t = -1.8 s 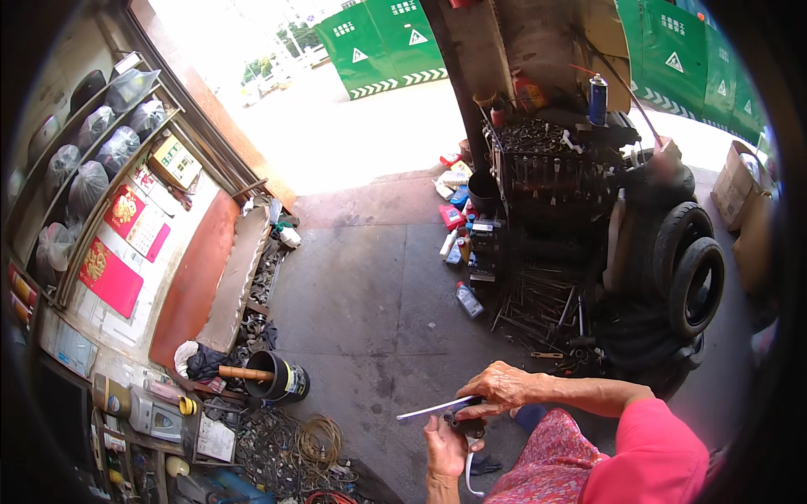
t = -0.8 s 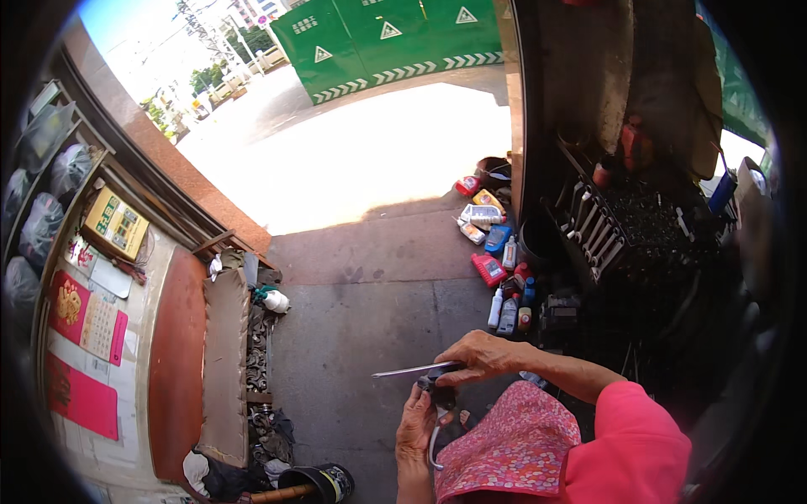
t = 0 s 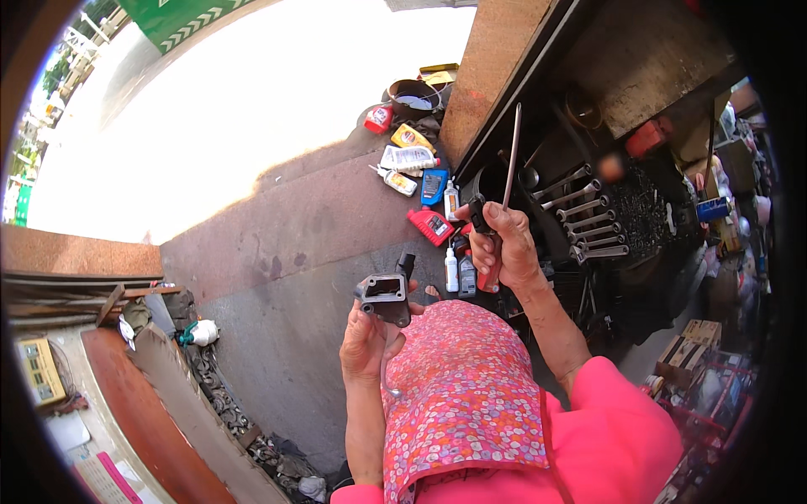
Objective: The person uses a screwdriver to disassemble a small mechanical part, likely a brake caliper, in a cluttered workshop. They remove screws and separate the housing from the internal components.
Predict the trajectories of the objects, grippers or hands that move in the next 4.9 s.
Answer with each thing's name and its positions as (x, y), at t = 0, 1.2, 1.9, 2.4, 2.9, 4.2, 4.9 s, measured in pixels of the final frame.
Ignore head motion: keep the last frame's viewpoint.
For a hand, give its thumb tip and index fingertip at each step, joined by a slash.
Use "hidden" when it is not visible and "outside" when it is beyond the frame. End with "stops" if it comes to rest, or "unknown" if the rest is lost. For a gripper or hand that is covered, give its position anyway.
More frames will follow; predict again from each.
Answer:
red-handled screwdriver: (504, 208) (555, 316) (491, 369) (497, 361) (499, 353) (497, 346) (492, 333)
black brake cylinder housing with hose: (385, 296) (495, 130) (532, 149) (538, 147) (546, 140) (552, 140) (556, 128)
small black housing cover: (479, 214) (556, 303) (499, 358) (505, 350) (507, 343) (507, 338) (509, 334)
left hand: (356, 311)/(377, 275) (494, 125)/(496, 124) (524, 156)/(536, 140) (528, 153)/(547, 142) (532, 147)/(554, 139) (537, 147)/(561, 146) (545, 142)/(569, 132)
right hand: (490, 205)/(461, 218) (572, 306)/(552, 291) (513, 368)/(500, 349) (518, 359)/(504, 342) (520, 352)/(508, 333) (520, 349)/(509, 328) (526, 346)/(513, 326)

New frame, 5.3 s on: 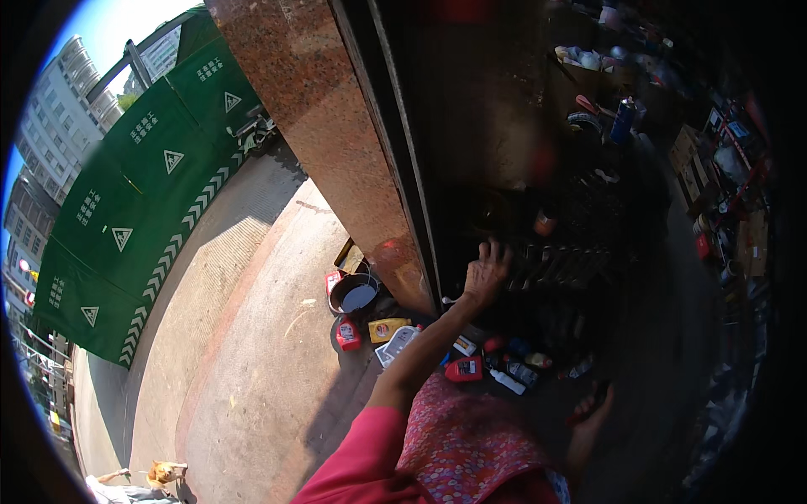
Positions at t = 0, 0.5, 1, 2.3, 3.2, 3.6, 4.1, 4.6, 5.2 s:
red-handled screwdriver: (588, 406) (587, 379) (571, 351) (383, 374) (393, 379) (429, 372) (453, 402) (450, 399) (452, 378)
black brake cylinder housing with hose: (497, 256) (480, 263) (468, 254) (379, 385) (381, 383) (383, 387) (376, 409) (367, 412) (364, 394)
small black housing cover: hidden hidden hidden hidden hidden (398, 385) (390, 422) (381, 424) (355, 388)
left hand: (493, 273)/(505, 247) (484, 278)/(491, 256) (483, 271)/(472, 238) (374, 389)/(387, 372) (379, 389)/(384, 373) (385, 406)/(383, 376) (389, 434)/(370, 388) (384, 425)/(360, 392) (342, 389)/(373, 380)
right hand: (615, 386)/(596, 384) (608, 351)/(589, 356) (576, 311)/(564, 321) (384, 391)/(386, 365) (401, 391)/(395, 359) (404, 394)/(410, 355) (406, 426)/(404, 402) (393, 427)/(394, 409) (435, 383)/(426, 379)

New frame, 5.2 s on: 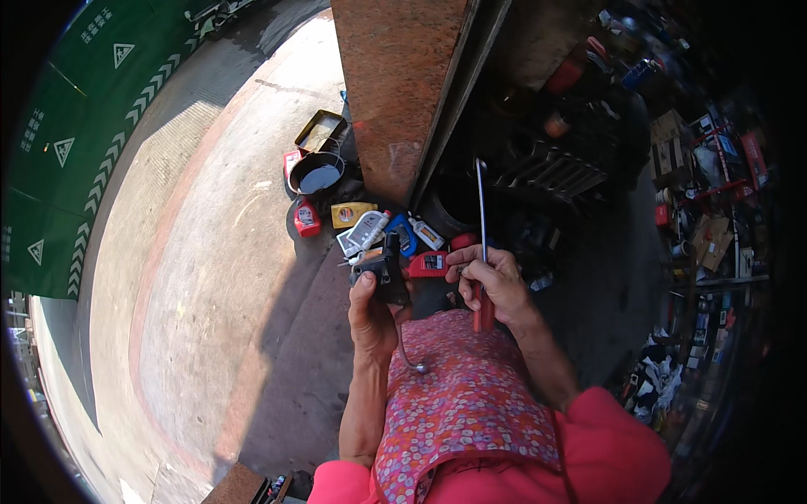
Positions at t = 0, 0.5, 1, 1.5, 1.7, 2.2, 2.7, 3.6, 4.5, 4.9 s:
red-handled screwdriver: (484, 258) (479, 269) (472, 279) (468, 280) (462, 277) (453, 280) (459, 275) (425, 268) (411, 266) (404, 264)
black brake cylinder housing with hose: (382, 277) (384, 287) (371, 300) (370, 296) (373, 297) (379, 302) (389, 311) (384, 306) (378, 303) (377, 302)
small black housing cover: (371, 270) (370, 279) (359, 293) (362, 292) (373, 289) (383, 293) (398, 305) (400, 301) (394, 300) (392, 299)
left hand: (358, 271)/(389, 258) (363, 274)/(388, 274) (343, 298)/(376, 281) (362, 293)/(368, 290) (350, 299)/(368, 290) (356, 302)/(373, 292) (402, 307)/(379, 298) (398, 306)/(382, 294) stops
right hand: (465, 263)/(451, 259) (455, 275)/(446, 269) (453, 286)/(437, 277) (441, 291)/(431, 284) (434, 282)/(425, 280) (430, 292)/(419, 293) (443, 296)/(426, 296) (415, 298)/(404, 298) (396, 296)/(394, 289) (396, 298)/(400, 293)

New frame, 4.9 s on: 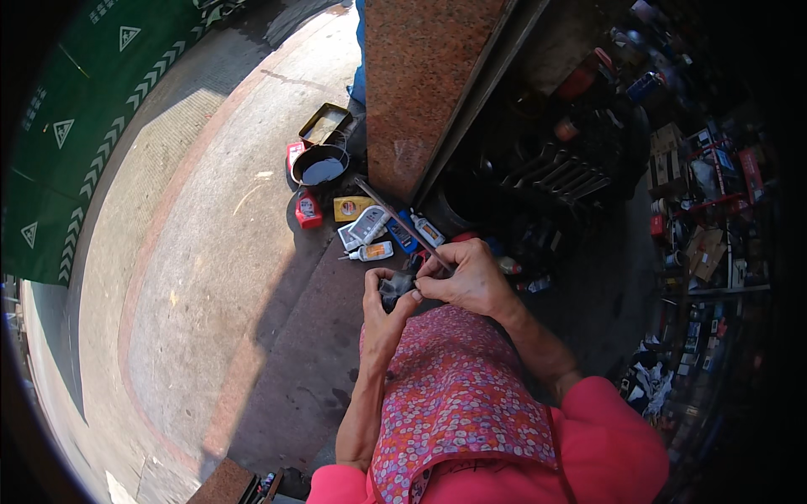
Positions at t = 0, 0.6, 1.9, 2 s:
red-handled screwdriver: (429, 248) (467, 247) (465, 276) (465, 275)
left hand: (415, 293)/(395, 280) (393, 278)/(394, 277) (404, 289)/(415, 283) (404, 290)/(414, 284)
right hand: (420, 283)/(424, 278) (437, 280)/(438, 274) (436, 289)/(435, 280) (436, 290)/(435, 280)

